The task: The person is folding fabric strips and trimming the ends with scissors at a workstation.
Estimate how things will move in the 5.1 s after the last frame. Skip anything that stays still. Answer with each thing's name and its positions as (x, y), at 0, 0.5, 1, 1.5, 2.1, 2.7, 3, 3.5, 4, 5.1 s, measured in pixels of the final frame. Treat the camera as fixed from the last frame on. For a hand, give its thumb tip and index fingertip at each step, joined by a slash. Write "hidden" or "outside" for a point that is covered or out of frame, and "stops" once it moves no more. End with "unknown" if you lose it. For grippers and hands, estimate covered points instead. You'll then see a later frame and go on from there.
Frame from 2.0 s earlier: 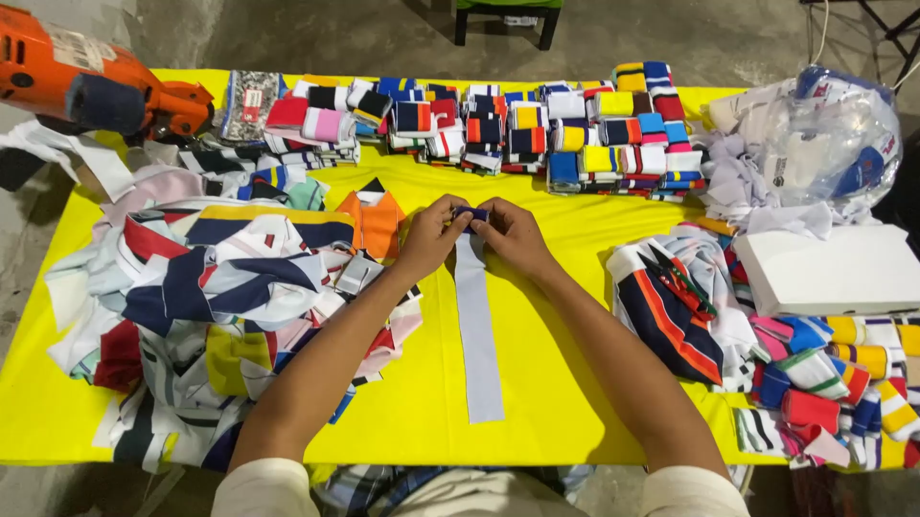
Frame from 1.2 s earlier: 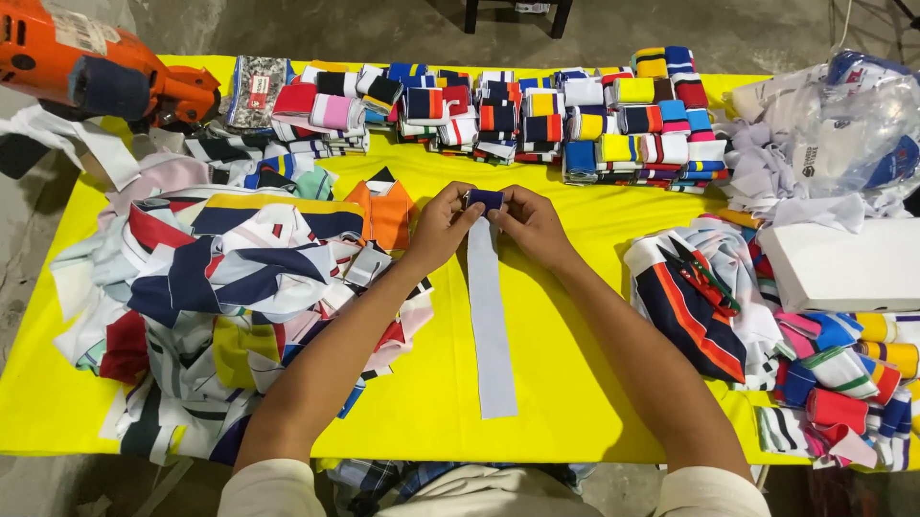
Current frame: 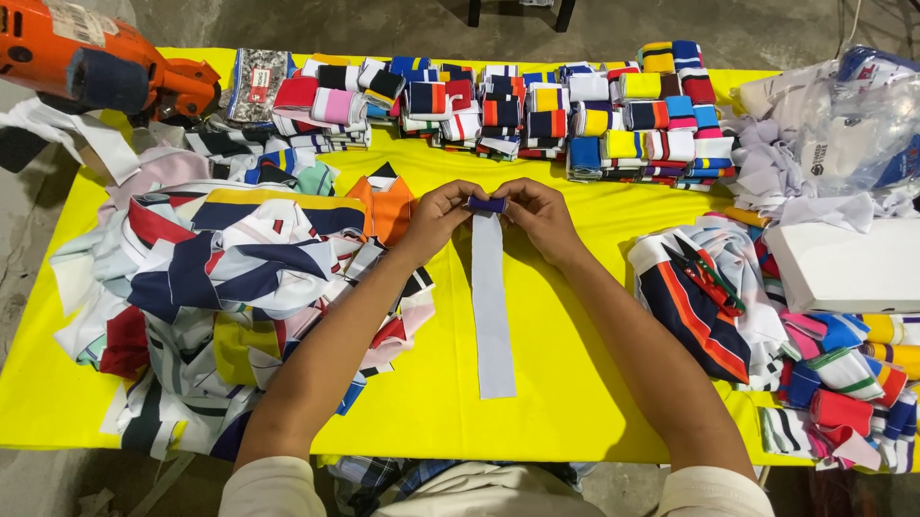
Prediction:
left hand: (471, 209)/(487, 194) (475, 204)/(490, 195) (480, 198)/(486, 194) (487, 215)/(497, 210) (468, 196)/(473, 198) (478, 204)/(476, 201) (479, 203)/(478, 198) (479, 204)/(479, 197) (481, 205)/(481, 201) (474, 200)/(485, 187)

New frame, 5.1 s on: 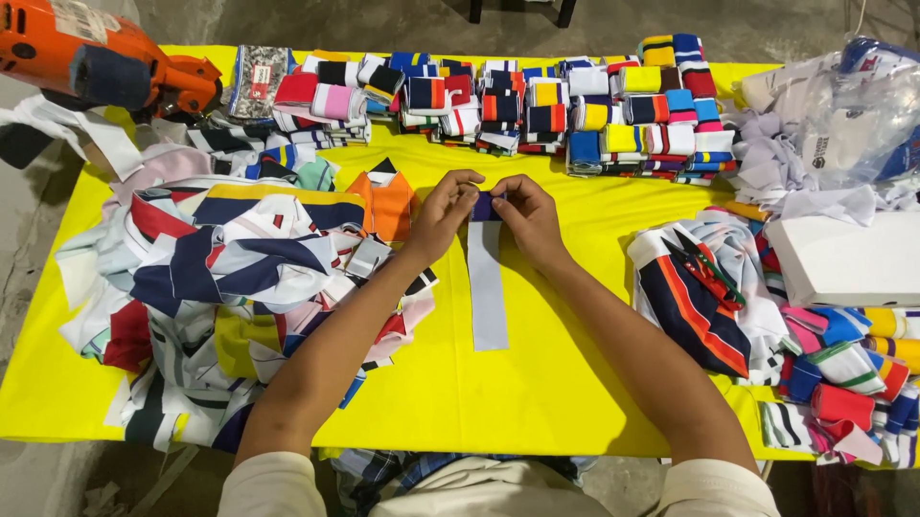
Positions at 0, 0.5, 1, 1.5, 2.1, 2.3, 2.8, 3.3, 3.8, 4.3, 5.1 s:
navy and pale grey fabric strip: (484, 269) (477, 267) (475, 260) (474, 255) (478, 263) (478, 263) (480, 251) (482, 250) (482, 246) (476, 256) (475, 248)
left hand: (471, 193)/(482, 180) (476, 194)/(484, 197) (476, 195)/(479, 193) (472, 195)/(478, 192) (476, 210)/(487, 198) (473, 211)/(486, 200) (472, 198)/(477, 193) (473, 200)/(478, 187) (465, 196)/(480, 184) (476, 204)/(484, 199) (472, 199)/(475, 194)

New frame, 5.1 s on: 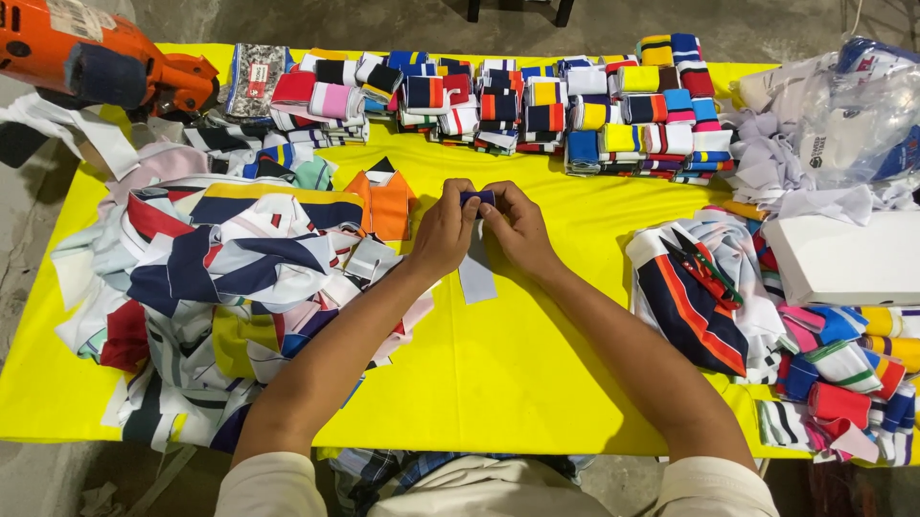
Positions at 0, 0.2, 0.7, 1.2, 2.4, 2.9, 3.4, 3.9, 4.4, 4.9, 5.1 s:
navy and pale grey fabric strip: (476, 247) (477, 243) (480, 246) (479, 235) (480, 229) (480, 218) (481, 216) (478, 207) stops
right hand: (486, 207)/(477, 199) (489, 205)/(481, 195) (487, 204)/(481, 188) (492, 199)/(486, 194) (494, 203)/(485, 194) (487, 207)/(482, 196) (490, 205)/(482, 196) (486, 208)/(481, 195) (484, 204)/(481, 180) (494, 198)/(487, 193) (494, 197)/(488, 191)

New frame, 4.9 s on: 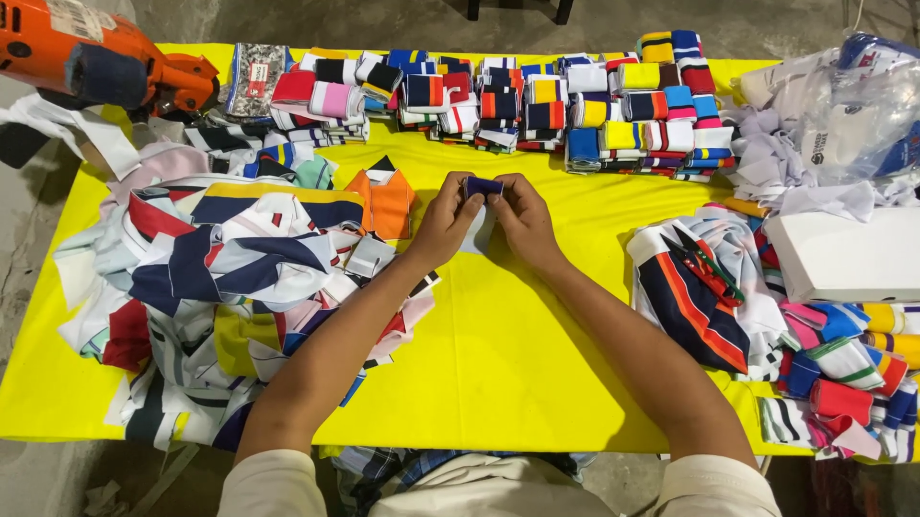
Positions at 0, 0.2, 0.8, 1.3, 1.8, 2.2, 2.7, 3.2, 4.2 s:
right hand: (495, 196)/(488, 190) (495, 195)/(489, 189) (493, 199)/(486, 189) (492, 195)/(487, 187) (484, 205)/(482, 172) (496, 196)/(489, 188) (510, 186)/(495, 179) (494, 197)/(499, 170) (495, 194)/(492, 183)

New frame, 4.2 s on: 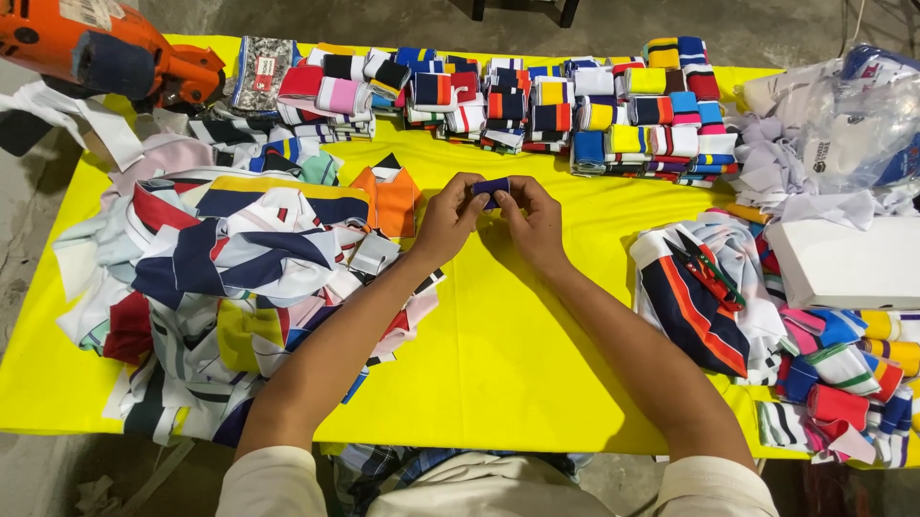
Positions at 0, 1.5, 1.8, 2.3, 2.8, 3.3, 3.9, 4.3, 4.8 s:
navy and pale grey fabric strip: (490, 190) (557, 136) (613, 129) (622, 138) stops
blue fabric strip with yellow stripe: (286, 148) (286, 148) (286, 148) (286, 148) (286, 148) (286, 148) (257, 153) (253, 153) (445, 218)
left hand: (481, 193)/(487, 185) (477, 190)/(485, 186) (486, 192)/(490, 187) (487, 194)/(489, 189) (476, 200)/(480, 198) (274, 159)/(261, 147) (217, 159)/(229, 145) (224, 158)/(223, 152) (458, 209)/(450, 213)
right hand: (500, 195)/(498, 184) (571, 133)/(570, 131) (622, 117)/(631, 123) (636, 110)/(652, 95) (555, 194)/(559, 175) (523, 227)/(523, 220) (521, 230)/(518, 215) (520, 231)/(518, 216) (441, 243)/(437, 221)

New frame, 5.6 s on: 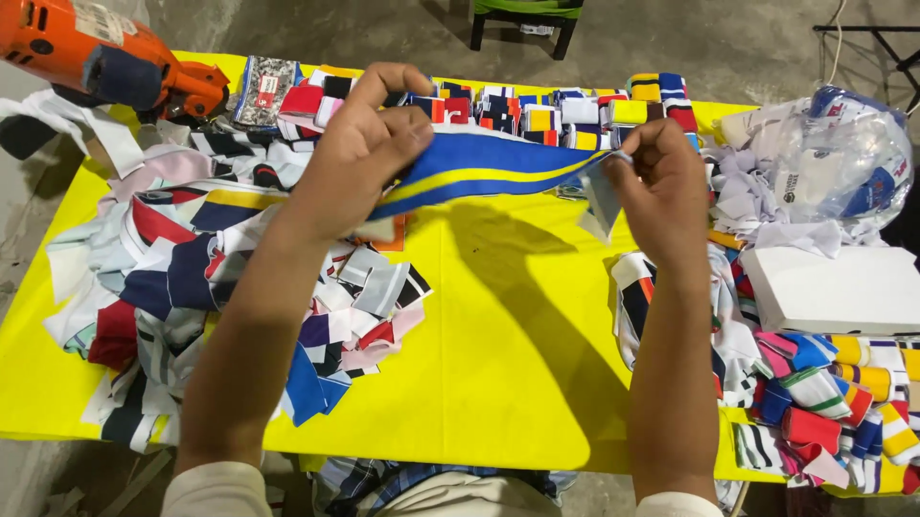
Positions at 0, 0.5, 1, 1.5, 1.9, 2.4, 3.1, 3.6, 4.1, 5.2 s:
blue fabric strip with yellow stripe: (482, 164) (522, 185) (502, 165) (532, 248) (513, 237) (499, 228) (513, 215) (482, 193) (363, 169) (501, 288)
left hand: (430, 123)/(431, 94) (483, 186)/(514, 138) (451, 171)/(462, 109) (483, 236)/(492, 170) (506, 252)/(521, 226) (458, 225)/(449, 212) (455, 261)/(459, 234) (480, 203)/(484, 124) (294, 90)/(155, 8) (473, 192)/(483, 257)
right hand: (608, 159)/(621, 151) (522, 225)/(508, 193) (538, 212)/(529, 207) (540, 230)/(521, 223) (549, 260)/(531, 228) (600, 250)/(595, 220) (691, 139)/(711, 139) (537, 207)/(509, 208) (498, 290)/(475, 286) (504, 217)/(483, 218)

